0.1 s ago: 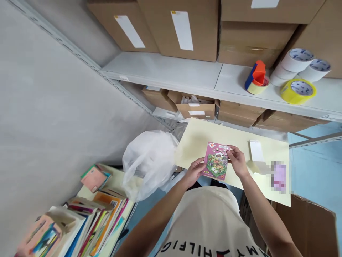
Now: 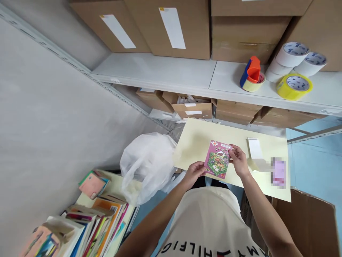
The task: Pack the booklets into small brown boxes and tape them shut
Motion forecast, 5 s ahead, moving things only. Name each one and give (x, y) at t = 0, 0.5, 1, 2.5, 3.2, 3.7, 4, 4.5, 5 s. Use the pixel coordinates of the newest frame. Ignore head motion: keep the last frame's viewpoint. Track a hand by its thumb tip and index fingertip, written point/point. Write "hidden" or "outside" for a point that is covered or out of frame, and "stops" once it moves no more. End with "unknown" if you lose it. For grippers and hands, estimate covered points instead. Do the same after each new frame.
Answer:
pink illustrated booklet with yellow back: (218, 159) (216, 161) (206, 163) (223, 161) (235, 170) (233, 160) (235, 160) (222, 159) (198, 147)
left hand: (208, 167)/(207, 166) (200, 168)/(204, 165) (194, 167)/(199, 170) (209, 172)/(208, 171) (217, 170)/(220, 170) (224, 171)/(223, 167) (226, 170)/(225, 167) (214, 165)/(211, 157) (193, 151)/(190, 146)
right hand: (229, 150)/(228, 147) (228, 155)/(229, 148) (217, 158)/(218, 157) (240, 154)/(237, 152) (244, 158)/(242, 155) (254, 166)/(249, 153) (256, 174)/(248, 161) (231, 169)/(232, 158) (202, 152)/(203, 147)

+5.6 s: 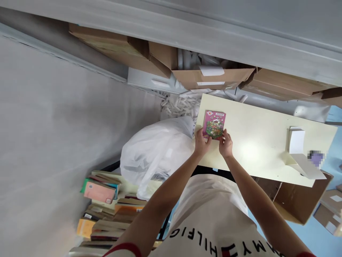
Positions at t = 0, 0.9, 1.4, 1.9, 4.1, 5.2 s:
pink illustrated booklet with yellow back: (214, 125) (214, 114) stops
orange and blue tape dispenser: outside outside outside outside (274, 155) (274, 155)
left hand: (210, 137)/(204, 128) (213, 131)/(210, 119) outside outside (151, 181)/(152, 174) (162, 183)/(160, 176)
right hand: (220, 138)/(223, 127) (229, 137)/(233, 124) outside outside (167, 174)/(162, 170) (174, 178)/(170, 173)

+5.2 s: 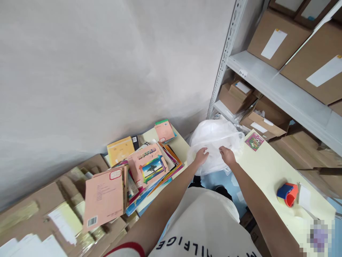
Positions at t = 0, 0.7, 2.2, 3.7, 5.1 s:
pink illustrated booklet with yellow back: (254, 141) (254, 141) (254, 141) (254, 141) (265, 156)
white foam wrapping sheet: (214, 146) (222, 151) (268, 161) (247, 165) (249, 157)
left hand: (207, 153)/(207, 148) (226, 144)/(226, 141) (243, 133)/(246, 133) (245, 168)/(244, 156) (259, 156)/(257, 152)
right hand: (221, 152)/(218, 149) (238, 142)/(235, 140) (329, 168)/(328, 166) (257, 184)/(264, 177) (268, 164)/(266, 163)

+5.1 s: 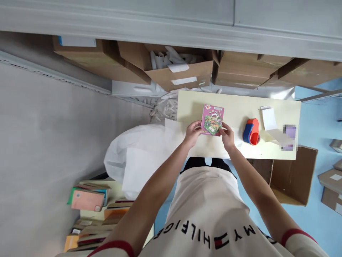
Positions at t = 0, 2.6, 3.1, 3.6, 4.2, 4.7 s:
pink illustrated booklet with yellow back: (212, 120) (222, 140) (234, 138) (217, 140) (224, 136) (210, 125)
white foam wrapping sheet: (195, 139) (213, 142) (218, 141) (216, 142) (224, 135) (210, 125)
left hand: (205, 128)/(203, 121) (217, 143)/(214, 140) unknown
right hand: (220, 128)/(220, 122) (220, 146)/(217, 143) (233, 146)/(234, 142) (218, 149)/(223, 140) (225, 145)/(227, 137) (211, 138)/(214, 131)

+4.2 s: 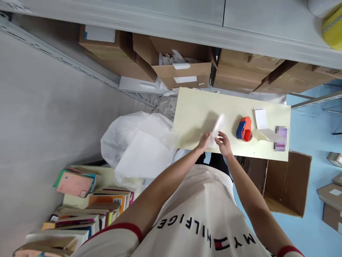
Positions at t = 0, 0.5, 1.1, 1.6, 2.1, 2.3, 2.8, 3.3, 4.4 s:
pink illustrated booklet with yellow back: (217, 129) (205, 120) hidden hidden hidden hidden hidden hidden hidden
white foam wrapping sheet: (217, 129) (205, 120) (185, 104) (190, 106) stops
left hand: (211, 131)/(214, 135) (199, 130)/(197, 128) (187, 120)/(182, 117) (194, 162)/(193, 156) outside/(155, 246) outside outside outside outside
right hand: (217, 138)/(220, 133) (205, 132)/(208, 127) (196, 125)/(198, 119) (210, 154)/(208, 147) (171, 221)/(171, 206) outside outside outside outside

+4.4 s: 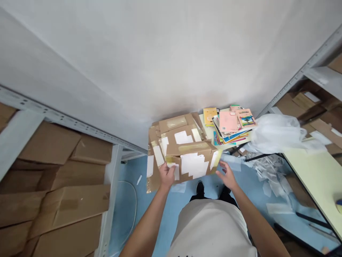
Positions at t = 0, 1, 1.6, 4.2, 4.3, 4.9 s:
small brown cardboard box with white labels: (193, 161) outside outside (340, 167) (341, 168) (340, 165)
left hand: (175, 164)/(175, 164) (339, 156)/(324, 142) (335, 151)/(321, 150) (327, 151)/(321, 150) stops
right hand: (216, 171)/(218, 164) outside outside outside outside outside

